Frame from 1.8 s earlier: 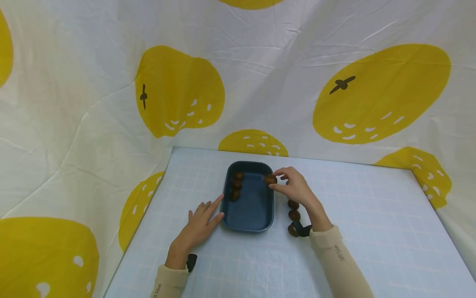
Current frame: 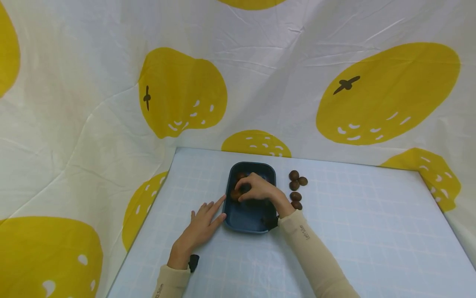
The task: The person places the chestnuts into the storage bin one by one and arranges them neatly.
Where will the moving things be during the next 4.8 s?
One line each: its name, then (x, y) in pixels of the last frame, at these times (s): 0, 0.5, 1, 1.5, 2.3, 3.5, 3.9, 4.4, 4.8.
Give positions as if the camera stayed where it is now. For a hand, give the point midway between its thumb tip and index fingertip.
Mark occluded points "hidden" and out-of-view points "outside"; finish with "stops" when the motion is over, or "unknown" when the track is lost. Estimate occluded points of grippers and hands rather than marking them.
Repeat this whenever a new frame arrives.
brown chestnut: (236, 195) (237, 203) (235, 205) stops
right hand: (236, 197) (236, 203) (234, 206) (235, 200) (248, 181) (281, 179) (296, 177) (306, 176) (306, 177)

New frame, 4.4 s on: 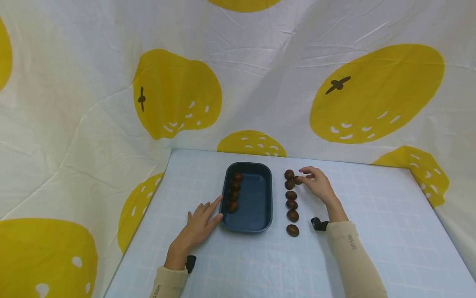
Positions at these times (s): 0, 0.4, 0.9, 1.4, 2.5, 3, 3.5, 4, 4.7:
brown chestnut: (297, 180) (297, 180) (298, 180) (298, 180) (299, 176) (292, 175) (278, 177) (263, 180) (237, 185)
right hand: (300, 175) (300, 176) (299, 179) (299, 181) (299, 178) (292, 175) (277, 179) (261, 181) (236, 187)

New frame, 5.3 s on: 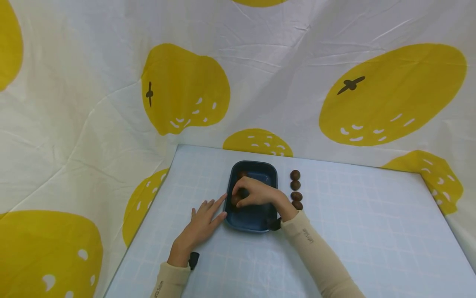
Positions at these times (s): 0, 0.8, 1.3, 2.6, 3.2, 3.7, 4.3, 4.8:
brown chestnut: (236, 199) (234, 211) (235, 215) stops
right hand: (234, 202) (233, 214) (234, 217) (251, 196) (272, 189) (285, 187) (297, 202) (301, 220)

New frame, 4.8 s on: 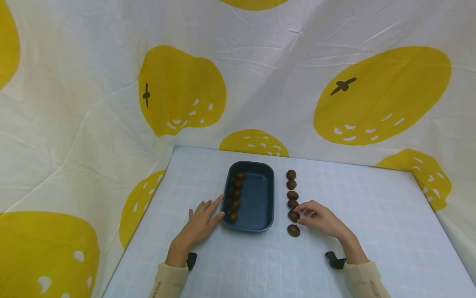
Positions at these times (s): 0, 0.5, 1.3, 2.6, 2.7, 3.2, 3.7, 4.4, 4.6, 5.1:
brown chestnut: (294, 230) (294, 230) (294, 231) (293, 211) (292, 206) (281, 193) (271, 179) (253, 165) (251, 164) (245, 166)
right hand: (297, 218) (297, 232) (294, 235) (295, 214) (294, 211) (282, 196) (270, 182) (251, 166) (249, 165) (244, 168)

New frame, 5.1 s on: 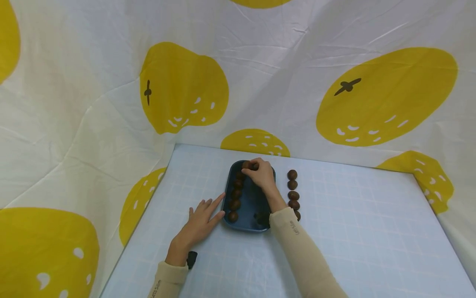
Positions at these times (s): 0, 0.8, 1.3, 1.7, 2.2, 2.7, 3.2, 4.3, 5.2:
brown chestnut: (247, 166) (248, 175) stops
right hand: (245, 167) (249, 175) (250, 176) (250, 170) (247, 169) (261, 176) (277, 187) (298, 217) (296, 222)

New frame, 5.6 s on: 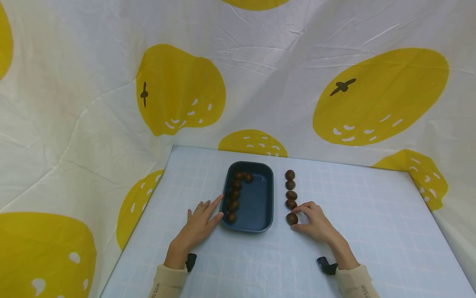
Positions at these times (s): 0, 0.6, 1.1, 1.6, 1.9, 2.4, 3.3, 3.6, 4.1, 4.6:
brown chestnut: (292, 219) (292, 218) (292, 211) (284, 197) (278, 188) (262, 175) (243, 172) (240, 175) (242, 178) (243, 182)
right hand: (294, 222) (293, 221) (292, 214) (285, 200) (277, 192) (261, 178) (243, 174) (242, 178) (243, 181) (243, 183)

